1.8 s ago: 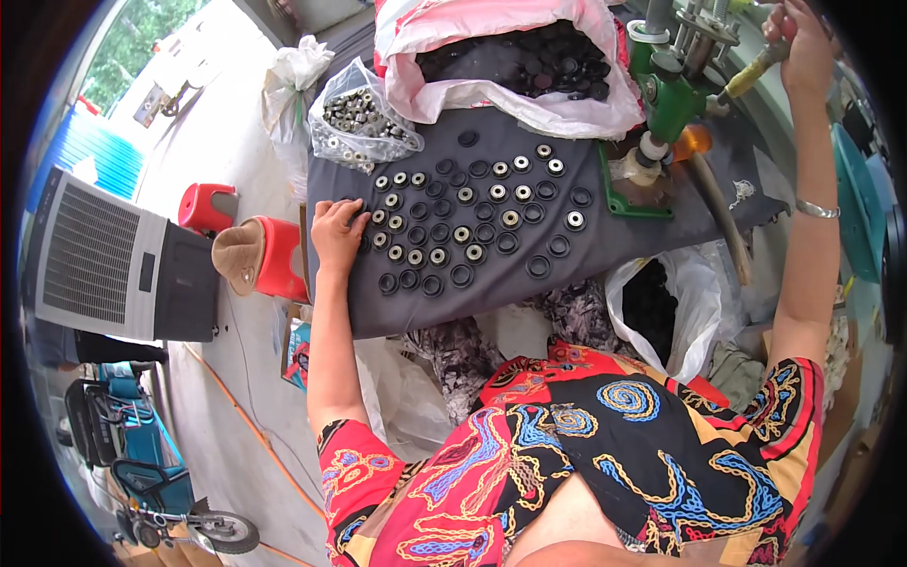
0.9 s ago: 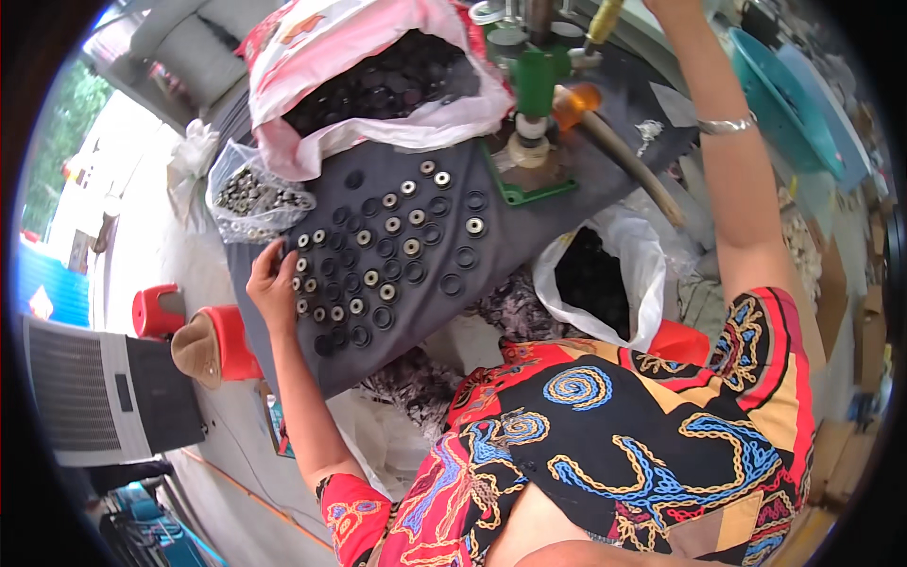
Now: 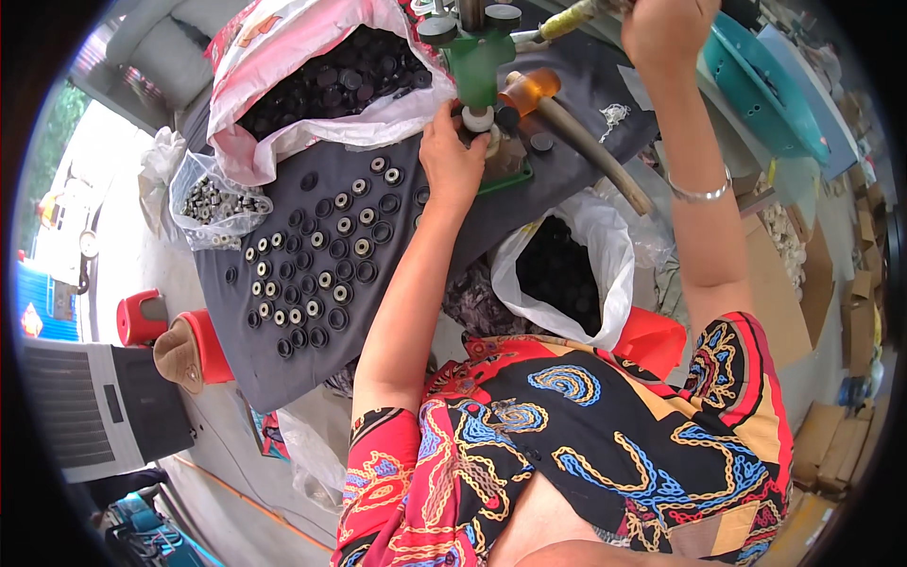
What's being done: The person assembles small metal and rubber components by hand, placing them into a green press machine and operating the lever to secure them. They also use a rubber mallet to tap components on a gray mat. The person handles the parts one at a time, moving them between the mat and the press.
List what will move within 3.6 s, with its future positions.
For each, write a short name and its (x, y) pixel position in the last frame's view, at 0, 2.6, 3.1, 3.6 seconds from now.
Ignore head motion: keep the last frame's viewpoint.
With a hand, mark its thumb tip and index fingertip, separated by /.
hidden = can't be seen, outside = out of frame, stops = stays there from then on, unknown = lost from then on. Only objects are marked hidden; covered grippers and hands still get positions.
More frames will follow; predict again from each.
press lever with yellow wrap and red grip: (570, 18) hidden hidden outside
left hand: (484, 139)/(453, 101) (274, 310)/(264, 297) (273, 317)/(263, 303) (269, 306)/(257, 296)

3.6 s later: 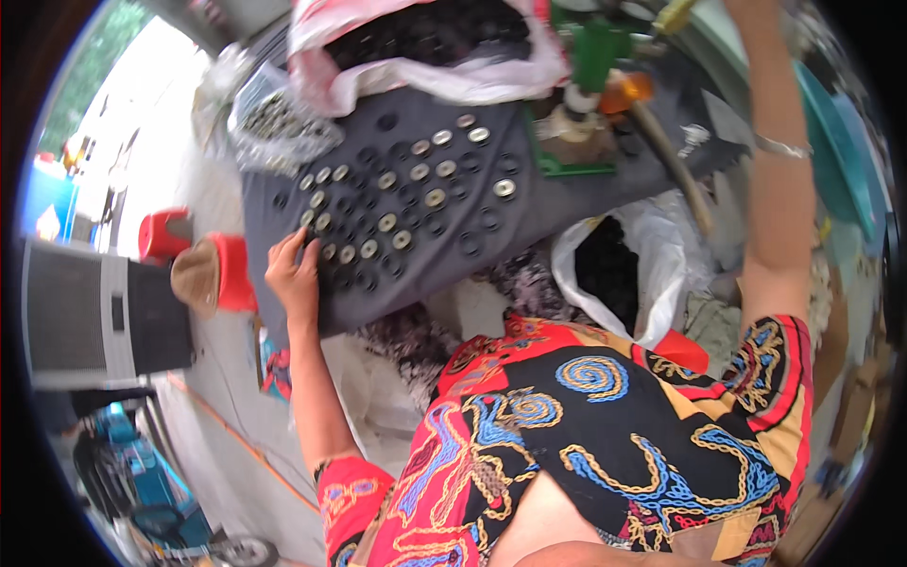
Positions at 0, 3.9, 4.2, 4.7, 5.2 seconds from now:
press lever with yellow wrap and red grip: (675, 14) hidden (659, 30) (667, 34) (675, 109)
black ring with metal bearing: (329, 251) (328, 248) (395, 203) (558, 118) (553, 126)
left hand: (316, 242)/(306, 229) (334, 251)/(326, 234) (472, 180)/(453, 143) (567, 129)/(549, 89) (562, 132)/(539, 92)

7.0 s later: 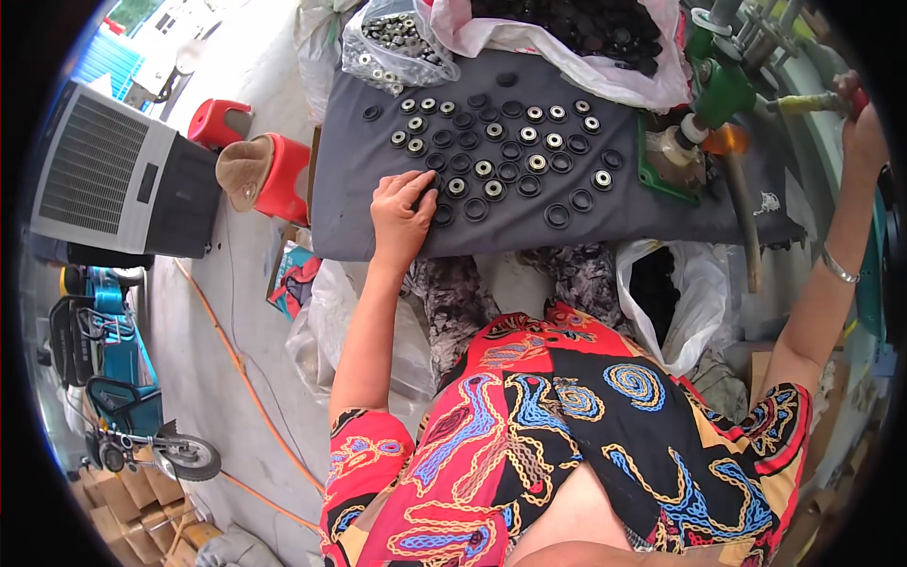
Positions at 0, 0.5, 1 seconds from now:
black ring with metal bearing: (431, 186) (451, 193) (438, 175)
left hand: (430, 193)/(429, 174) (450, 198)/(448, 179) (436, 184)/(434, 164)

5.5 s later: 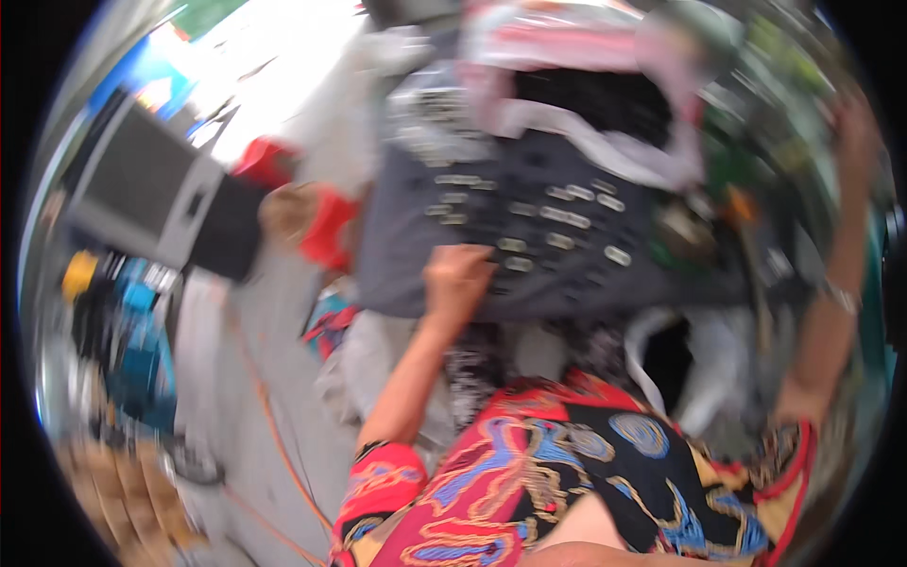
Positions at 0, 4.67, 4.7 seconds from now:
left hand: (489, 268)/(487, 253) (684, 224)/(679, 189) (685, 222)/(679, 186)
right hand: (834, 75)/(821, 67) (856, 128)/(839, 109) (858, 131)/(840, 112)

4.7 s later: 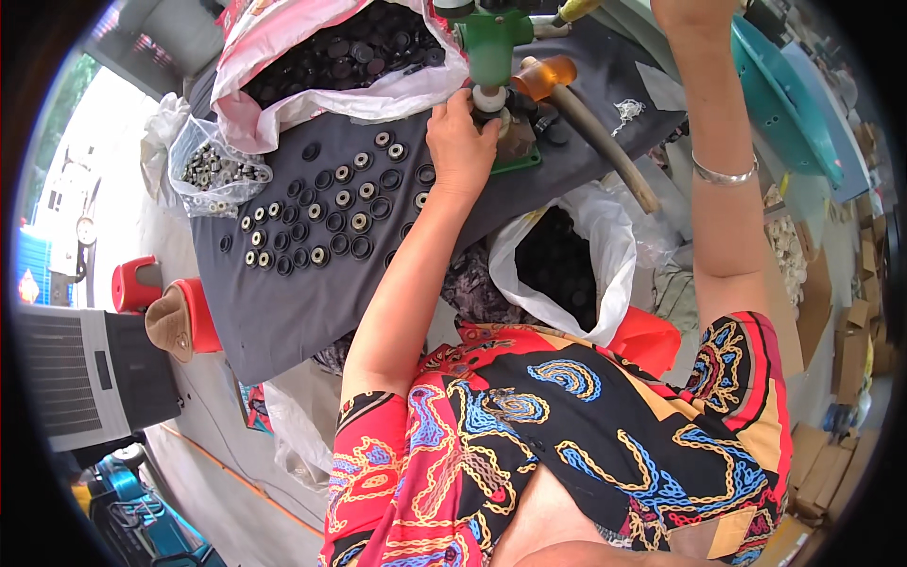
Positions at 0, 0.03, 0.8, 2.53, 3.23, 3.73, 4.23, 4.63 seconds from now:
press lever with yellow wrap and red grip: (578, 9) (581, 8) (590, 63) hidden hidden hidden hidden outside
black ring with metal bearing: (264, 259) (264, 259) (264, 259) (262, 255) (269, 256) (279, 249) hidden hidden
left hand: (492, 126)/(468, 94) (493, 123)/(467, 91) (359, 194)/(349, 173) (272, 261)/(260, 249) (281, 264)/(270, 251) (301, 257)/(288, 246) (288, 267)/(282, 259) (444, 169)/(418, 137)
right hand: outside outside (672, 103)/(656, 90) unknown

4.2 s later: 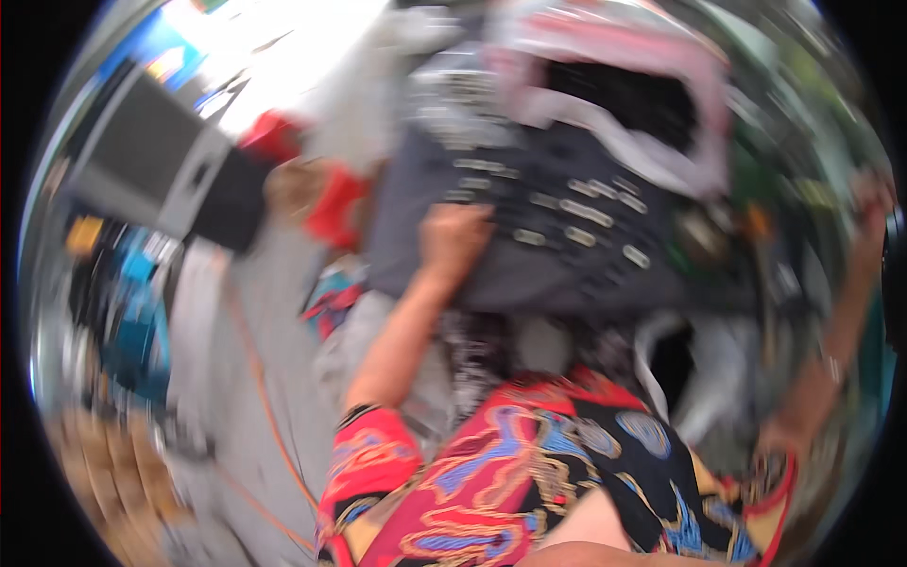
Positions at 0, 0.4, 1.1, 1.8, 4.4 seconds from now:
press lever with yellow wrap and red grip: hidden (824, 192) (824, 214) (814, 236) hidden
left hand: (483, 223)/(483, 213) (660, 239)/(658, 202) (705, 230)/(701, 188) (520, 191)/(524, 172) (465, 221)/(465, 205)

